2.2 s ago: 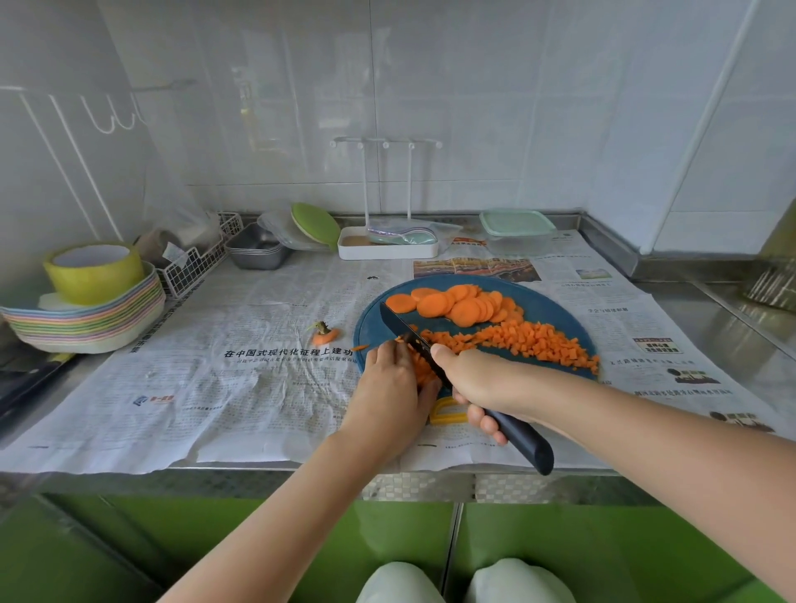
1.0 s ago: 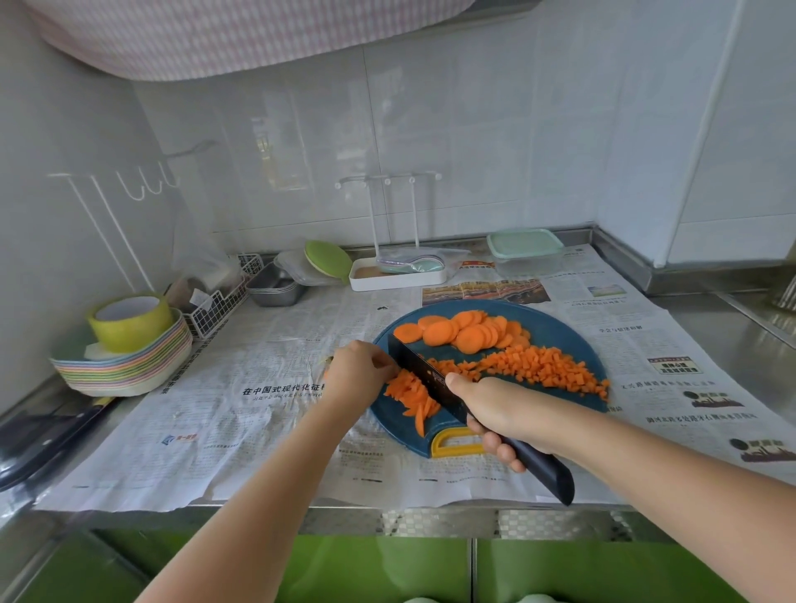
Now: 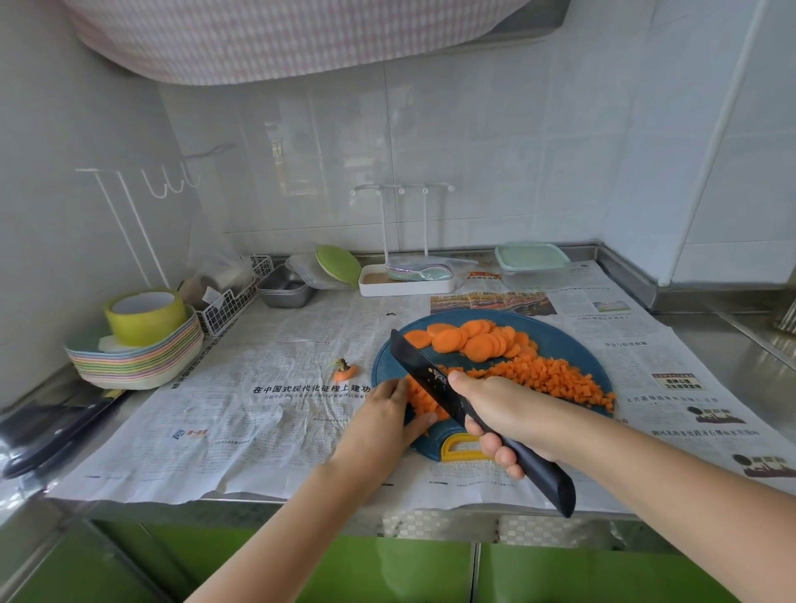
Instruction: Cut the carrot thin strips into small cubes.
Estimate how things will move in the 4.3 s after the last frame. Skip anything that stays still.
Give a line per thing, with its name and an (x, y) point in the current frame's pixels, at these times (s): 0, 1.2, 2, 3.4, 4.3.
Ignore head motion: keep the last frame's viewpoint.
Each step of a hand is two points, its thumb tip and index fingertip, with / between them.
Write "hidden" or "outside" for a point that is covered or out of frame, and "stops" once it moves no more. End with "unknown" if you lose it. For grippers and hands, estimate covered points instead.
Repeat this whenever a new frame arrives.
black kitchen knife: (473, 414) (442, 407) (450, 410) (436, 401) (428, 417)
bunch of carrot strips and pieces: (423, 398) (418, 397) (416, 399) (413, 407) (402, 408)
left hand: (437, 407)/(412, 368) (433, 402)/(407, 378) (424, 413)/(400, 401) (400, 398)/(394, 401) (412, 410)/(404, 409)
right hand: (444, 374)/(474, 432) (421, 375)/(446, 434) (426, 371)/(454, 427) (410, 362)/(433, 414) (408, 382)/(435, 441)

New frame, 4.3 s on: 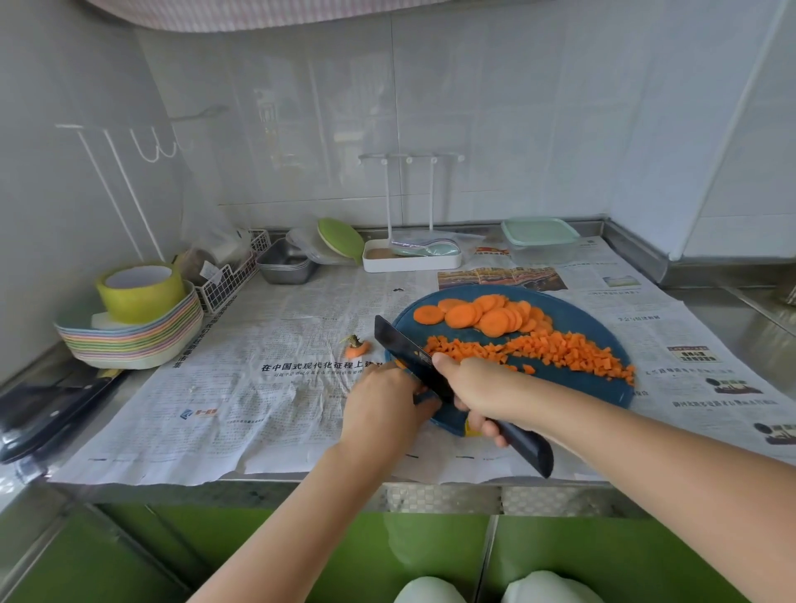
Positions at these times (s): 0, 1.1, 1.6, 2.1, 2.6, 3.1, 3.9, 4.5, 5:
black kitchen knife: (454, 390) (607, 271) (571, 279) (562, 287) (562, 291) (607, 273) (623, 291) (617, 310) (605, 321)
bunch of carrot strips and pieces: (420, 383) (482, 367) stops
stack of round carrot slices: (516, 317) (516, 317) (508, 313) (498, 318) (507, 301) (548, 307) (548, 302) (550, 300) (547, 310)
handful of round carrot slices: (460, 315) (460, 315) (488, 313) (479, 320) (477, 324) (450, 308) stops
left hand: (434, 384)/(424, 383) (469, 304)/(456, 290) (504, 322)/(511, 277) (501, 316)/(510, 293) (513, 307)/(519, 289) (562, 313)/(557, 299) (565, 306)/(536, 300) (556, 292)/(539, 288) (544, 300)/(530, 297)
right hand: (432, 355)/(461, 414) (577, 239)/(612, 282) (554, 255)/(580, 293) (546, 264)/(569, 302) (547, 265)/(567, 302) (596, 244)/(610, 286) (606, 261)/(625, 303) (595, 281)/(617, 317) (585, 290)/(606, 330)

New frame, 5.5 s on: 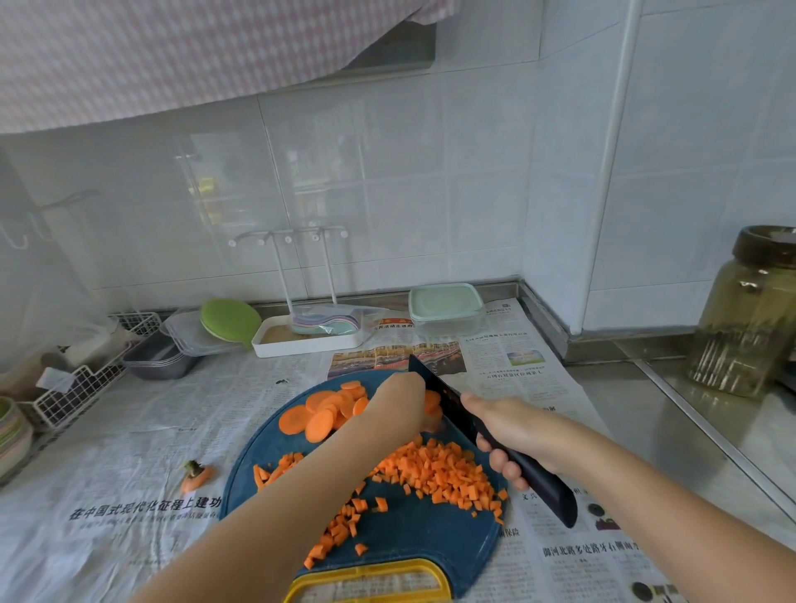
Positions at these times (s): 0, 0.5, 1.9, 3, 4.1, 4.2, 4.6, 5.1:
black kitchen knife: (483, 434) (479, 427) (467, 422) stops
handful of round carrot slices: (322, 414) (322, 414) (332, 415) (333, 399) (339, 397) (339, 395) (332, 402) (303, 401)
left hand: (436, 417)/(416, 401) (440, 412)/(420, 379) (339, 431)/(338, 397) (327, 413)/(337, 372) (337, 417)/(350, 379) (339, 418)/(357, 376) (327, 420)/(347, 384) (312, 414)/(325, 381)
right hand: (461, 393)/(481, 446) (455, 391)/(478, 442) (443, 388)/(464, 435) stops

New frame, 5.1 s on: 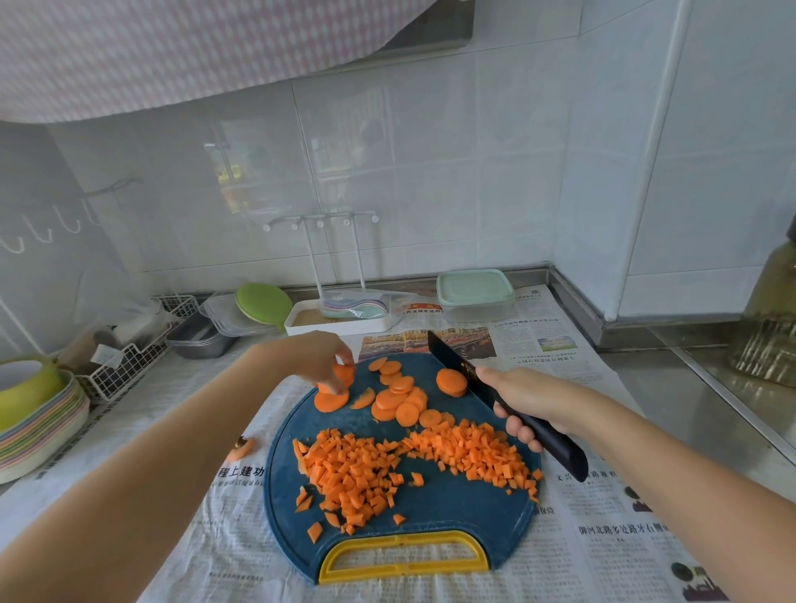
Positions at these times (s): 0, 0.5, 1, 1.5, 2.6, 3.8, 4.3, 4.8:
black kitchen knife: (499, 402) (501, 401) (550, 375) (560, 385) (522, 408) (524, 421) (524, 419) (527, 411)
stack of round carrot slices: (451, 382) (451, 382) (451, 382) (451, 382) (451, 382) (471, 392) stops
handful of round carrot slices: (337, 380) (334, 395) (482, 367) (480, 385) (469, 383) hidden hidden hidden
left hand: (346, 393)/(357, 363) (341, 416)/(350, 378) (477, 388)/(493, 356) (477, 411)/(491, 378) (423, 357)/(429, 347) (467, 408)/(460, 357) (477, 403)/(474, 359) (474, 389)/(477, 360)
right hand: (475, 367)/(499, 413) (476, 367)/(499, 414) (528, 338)/(544, 388) (537, 347)/(555, 398) (502, 371)/(521, 422) (503, 379)/(519, 433) (502, 378)/(518, 431) (501, 371)/(522, 421)

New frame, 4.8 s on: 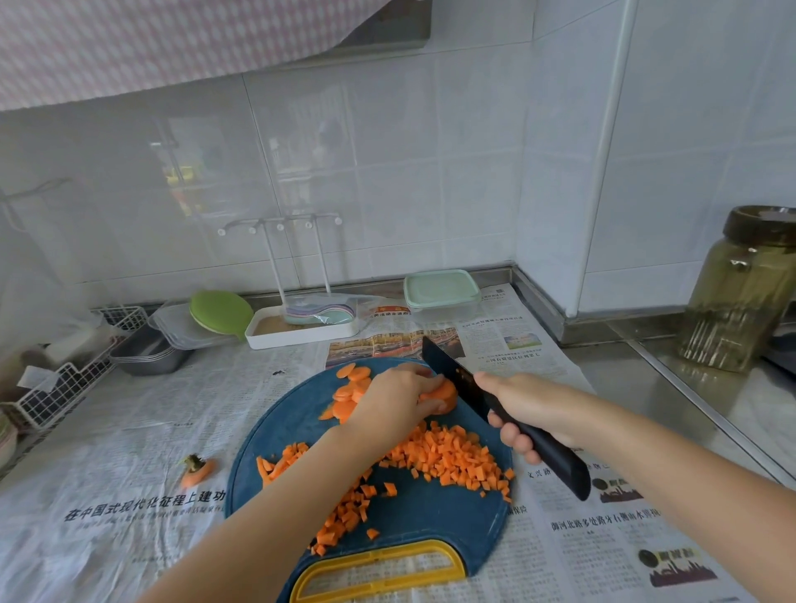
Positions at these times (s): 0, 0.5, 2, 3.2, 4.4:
black kitchen knife: (498, 412) (503, 400) (495, 404) (476, 416) (483, 398)
left hand: (445, 392)/(448, 363) (445, 386)/(446, 366) (442, 395)/(443, 375) (396, 385)/(404, 361) (432, 396)/(436, 385)
right hand: (471, 373)/(493, 422) (469, 364)/(499, 411) (464, 369)/(492, 416) (454, 381)/(477, 434) (456, 363)/(481, 408)

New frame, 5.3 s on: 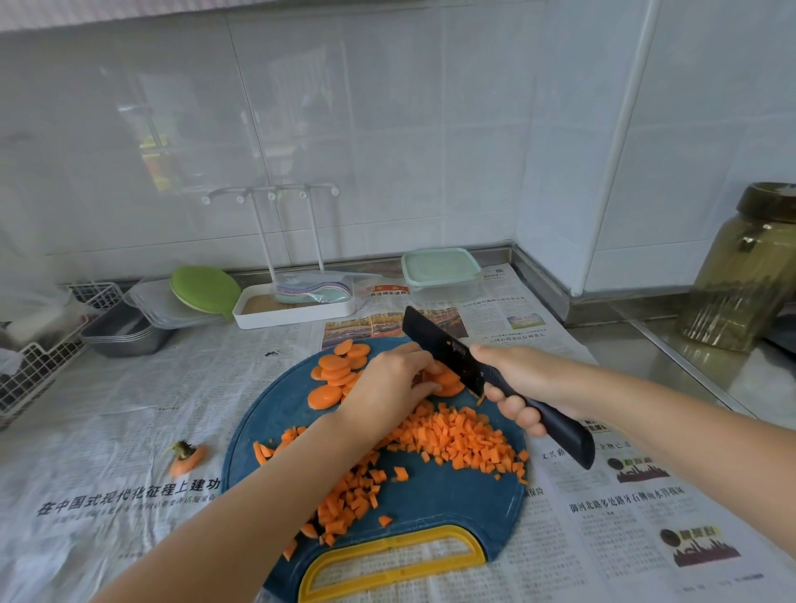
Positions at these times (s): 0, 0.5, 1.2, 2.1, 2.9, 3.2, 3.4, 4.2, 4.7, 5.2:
black kitchen knife: (493, 380) (494, 380) (481, 390) (501, 378) (477, 389) (472, 393) (481, 383) (484, 379) (466, 391) (474, 389)
left hand: (439, 381)/(439, 367) (444, 385)/(441, 371) (441, 379)/(437, 374) (440, 382)/(436, 376) (437, 381)/(433, 377) (427, 388)/(435, 373) (435, 379)/(439, 372) (433, 379)/(434, 377) (431, 382)/(433, 379) (437, 386)/(431, 382)
right hand: (467, 345)/(495, 395) (464, 340)/(495, 393) (453, 354)/(485, 403) (470, 341)/(504, 391) (447, 355)/(479, 404) (445, 356)/(476, 409) (455, 348)/(487, 395) (452, 342)/(489, 392) (440, 355)/(469, 405) (449, 350)/(479, 398)

